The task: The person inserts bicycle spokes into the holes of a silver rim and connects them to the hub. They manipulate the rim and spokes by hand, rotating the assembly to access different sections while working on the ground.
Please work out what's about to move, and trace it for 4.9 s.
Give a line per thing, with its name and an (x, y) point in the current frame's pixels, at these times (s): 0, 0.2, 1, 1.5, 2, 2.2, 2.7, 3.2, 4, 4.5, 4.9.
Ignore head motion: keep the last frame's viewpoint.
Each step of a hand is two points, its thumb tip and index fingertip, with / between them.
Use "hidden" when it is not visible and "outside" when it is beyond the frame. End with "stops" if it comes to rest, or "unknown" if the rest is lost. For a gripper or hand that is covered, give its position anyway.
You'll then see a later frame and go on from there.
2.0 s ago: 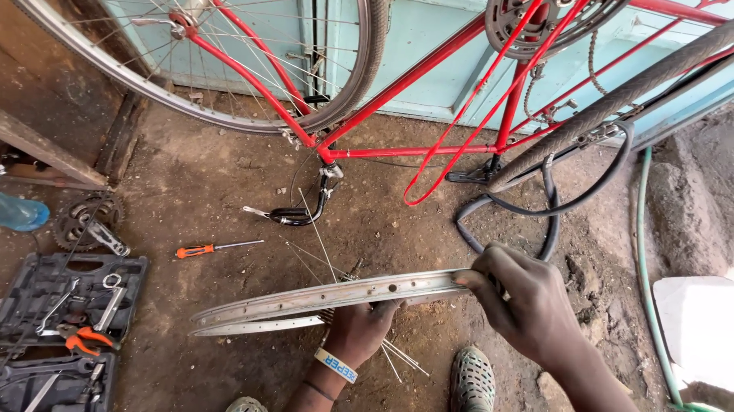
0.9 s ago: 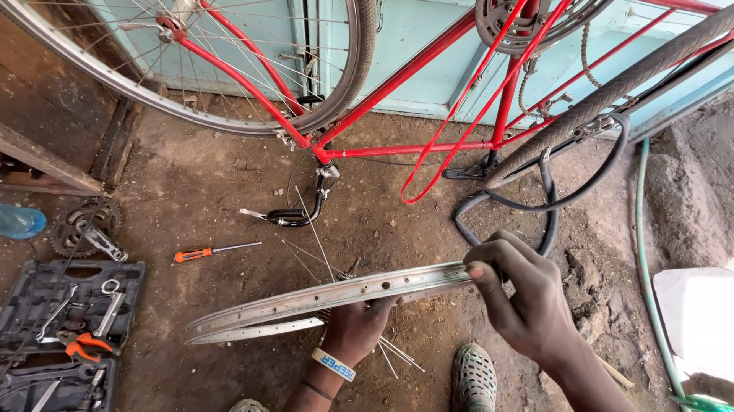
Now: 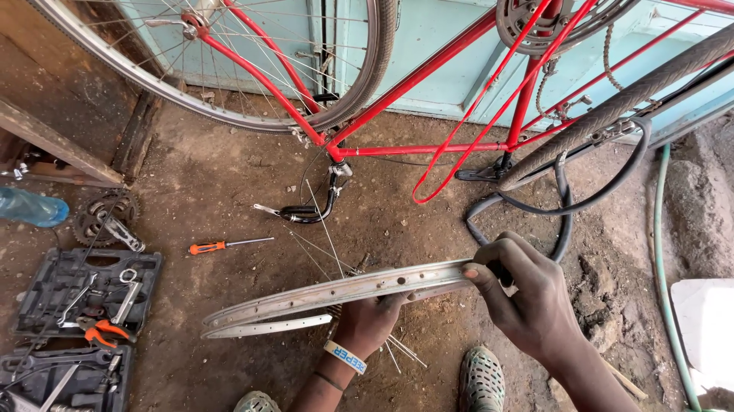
silver bicycle rim: (367, 290) (361, 272) (356, 270) (368, 276) (383, 281) (389, 285) (398, 293) (394, 274) (390, 252) (385, 251) (400, 247)
wheel hub with sprockets and loose spokes: (347, 298) (346, 301) (353, 308) (361, 302) (369, 290) (376, 289) (380, 291) (376, 290) (383, 280) (384, 278) (402, 274)
left hand: (408, 284)/(402, 298) (411, 271)/(404, 289) (393, 266)/(399, 268) (390, 272)/(405, 280) (389, 272)/(392, 283) (392, 286)/(393, 280) (380, 287)/(387, 281) (376, 276)/(388, 278) (379, 268)/(387, 273) (376, 265)/(381, 271) (368, 264)/(372, 278)
right hand: (467, 271)/(477, 269) (456, 267)/(468, 243) (362, 333)/(368, 311) (361, 313)/(364, 319) (373, 304)/(375, 328) (373, 309)/(375, 332) (387, 334)/(384, 315) (400, 318)/(405, 335) (428, 311)/(424, 317) (457, 294)/(454, 310) (497, 264)/(503, 290)

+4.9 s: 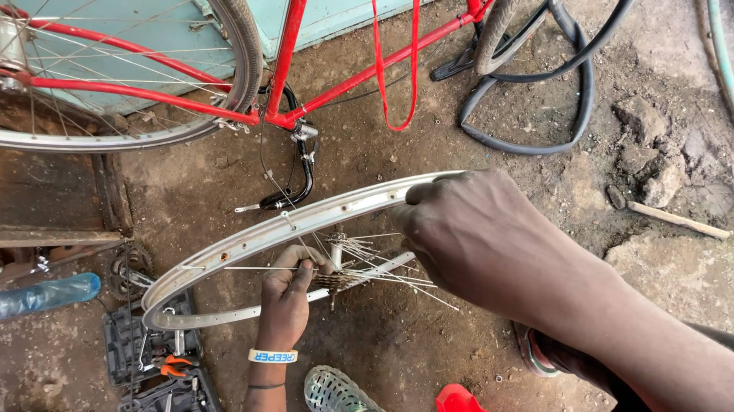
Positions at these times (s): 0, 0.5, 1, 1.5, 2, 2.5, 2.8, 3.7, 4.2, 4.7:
silver bicycle rim: (321, 235) (321, 235) (305, 242) (290, 252) (294, 243) (298, 245) (298, 241) (278, 254) (268, 264) (275, 257)
wheel hub with sprockets and loose spokes: (335, 263) (331, 258) (326, 258) (306, 262) (324, 266) (328, 267) (316, 267) (311, 255) (286, 275) (293, 272)
left hand: (310, 257)/(324, 266) (309, 255)/(315, 260) (340, 252)/(332, 235) (314, 251)/(319, 248) (318, 262)/(316, 255) (309, 268)/(317, 272) (292, 256)/(294, 264) (272, 260)/(271, 270) (261, 273)/(262, 284) (274, 271)/(282, 279)
right hand: (429, 216)/(444, 247) (360, 225)/(375, 224) (342, 230)/(367, 226) (322, 252)/(345, 237) (337, 241)/(326, 195) (346, 216)/(343, 179) (359, 248)/(362, 239) (394, 264)/(393, 259) (448, 239)/(415, 248) (396, 183)/(374, 203)

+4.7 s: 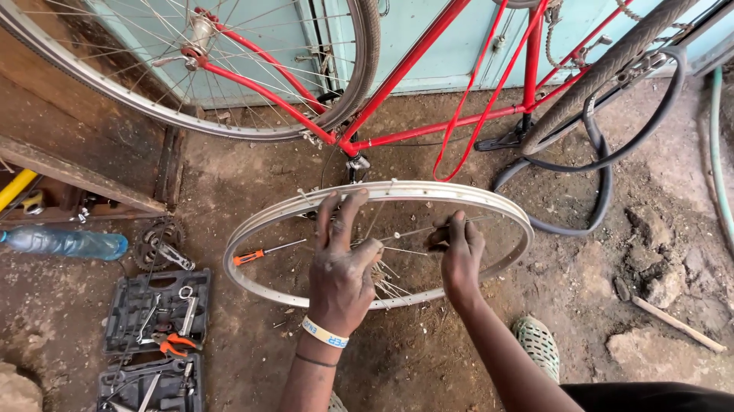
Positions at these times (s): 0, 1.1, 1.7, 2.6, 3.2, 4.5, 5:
silver bicycle rim: (378, 235) (414, 232) (431, 239) (435, 241) (436, 246) (430, 242) (426, 239)
wheel hub with sprockets and loose spokes: (369, 259) (387, 266) (400, 268) (409, 272) (416, 269) (397, 266) (407, 265)
left hand: (374, 245)/(379, 253) (389, 249)/(391, 258) (410, 255)/(417, 259) (416, 261)/(422, 264) (408, 257)/(411, 261) (395, 253)/(403, 257) (394, 249)/(402, 254)
right hand: (462, 212)/(436, 224) (348, 239)/(345, 234) (374, 232)/(375, 236) (376, 242)/(370, 225) (417, 293)/(408, 290) (395, 277)/(390, 285) (431, 283)/(416, 283)

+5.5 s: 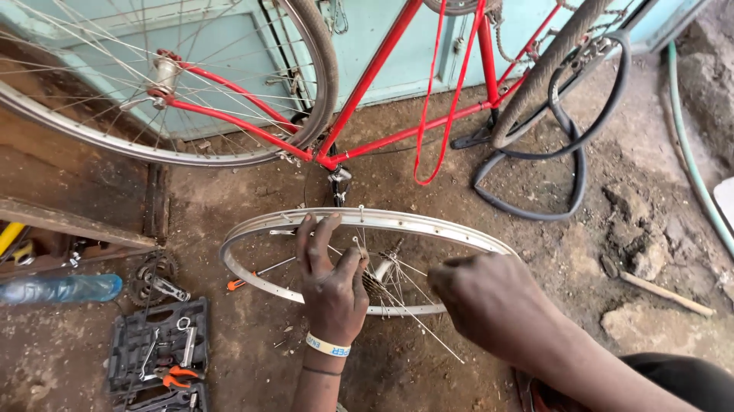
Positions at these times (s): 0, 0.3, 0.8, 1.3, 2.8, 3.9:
silver bicycle rim: (369, 250) (366, 246) (355, 247) (416, 220) (396, 230) (392, 231)
wheel hub with sprockets and loose spokes: (381, 271) (379, 269) (361, 261) (395, 261) (387, 281) (396, 268)
left hand: (362, 252)/(363, 255) (362, 252)/(371, 256) (330, 249)/(333, 255) (356, 262)/(360, 261) (406, 247)/(412, 238) (409, 253)/(419, 247)
right hand: (462, 283)/(452, 297) (410, 251)/(408, 241) (430, 221)/(436, 221) (409, 213)/(420, 202) (412, 208)/(423, 208) (405, 219)/(415, 212)

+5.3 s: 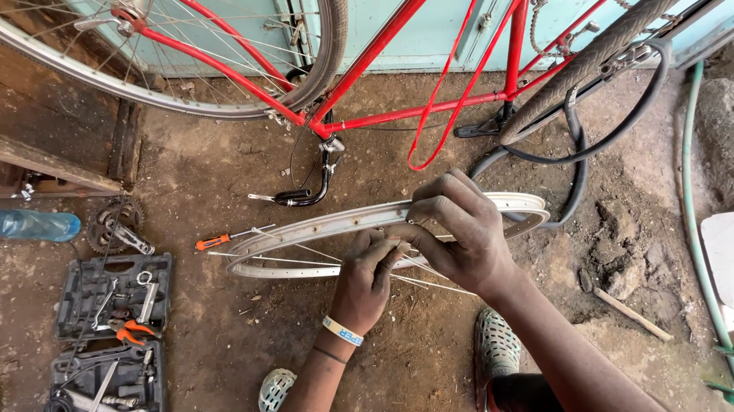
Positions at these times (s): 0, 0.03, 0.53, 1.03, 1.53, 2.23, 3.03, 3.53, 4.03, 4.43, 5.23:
silver bicycle rim: (388, 227) (388, 226) (376, 228) (380, 226) (376, 224) (375, 215) (372, 193) (367, 195) (373, 194) (389, 210) (402, 224)
wheel hub with sprockets and loose spokes: (378, 259) (381, 258) (372, 263) (373, 269) (375, 267) (378, 270) (379, 276) (382, 281) (385, 286) (386, 292) (382, 281)
left hand: (397, 245)/(409, 249) (398, 246)/(408, 249) (390, 250)/(397, 243) (394, 251)/(401, 243) (394, 249)/(404, 246) (400, 252)/(407, 248) (401, 258)/(409, 255) (403, 266)/(418, 254) (420, 273)/(427, 269) (424, 282)/(426, 294) (403, 246)/(417, 257)
right hand: (388, 225)/(409, 219) (387, 226)/(409, 219) (403, 238)/(388, 214) (399, 238)/(407, 216) (409, 231)/(401, 216) (415, 220)/(417, 218) (423, 230)/(414, 224) (422, 227)/(459, 236) (451, 171)/(454, 171) (449, 177)/(454, 176) (470, 182)/(477, 194)

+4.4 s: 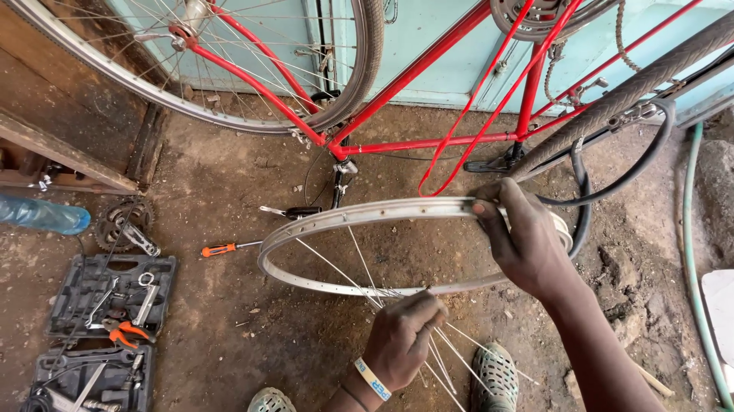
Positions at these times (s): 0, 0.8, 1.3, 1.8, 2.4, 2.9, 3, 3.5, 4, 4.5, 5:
silver bicycle rim: (413, 235) (424, 249) (428, 250) (433, 251) (409, 267) (391, 283) (391, 290) (413, 330) (414, 347) stops
wheel hub with sprockets and loose spokes: (401, 315) (398, 304) (404, 304) (392, 303) (395, 295) (369, 306) (369, 315) (387, 353) (380, 371) stops
left hand: (441, 308)/(441, 320) (422, 271)/(434, 283) (429, 277)/(440, 289) (420, 271)/(434, 280) (412, 268)/(423, 285) (399, 287)/(408, 291) (406, 295)/(417, 300) (426, 335)/(442, 336) (451, 355)/(452, 371) (449, 354)/(454, 367) (451, 354)/(457, 367)
right hand: (476, 208)/(480, 208) (494, 215)/(500, 227) (494, 220)/(501, 229) (492, 232)/(502, 240) (467, 270)/(470, 287) (450, 309)/(437, 338) (449, 326)/(446, 355) (471, 383)/(467, 383) (460, 388)/(459, 385) (472, 383)/(457, 370) (470, 384)/(453, 372)

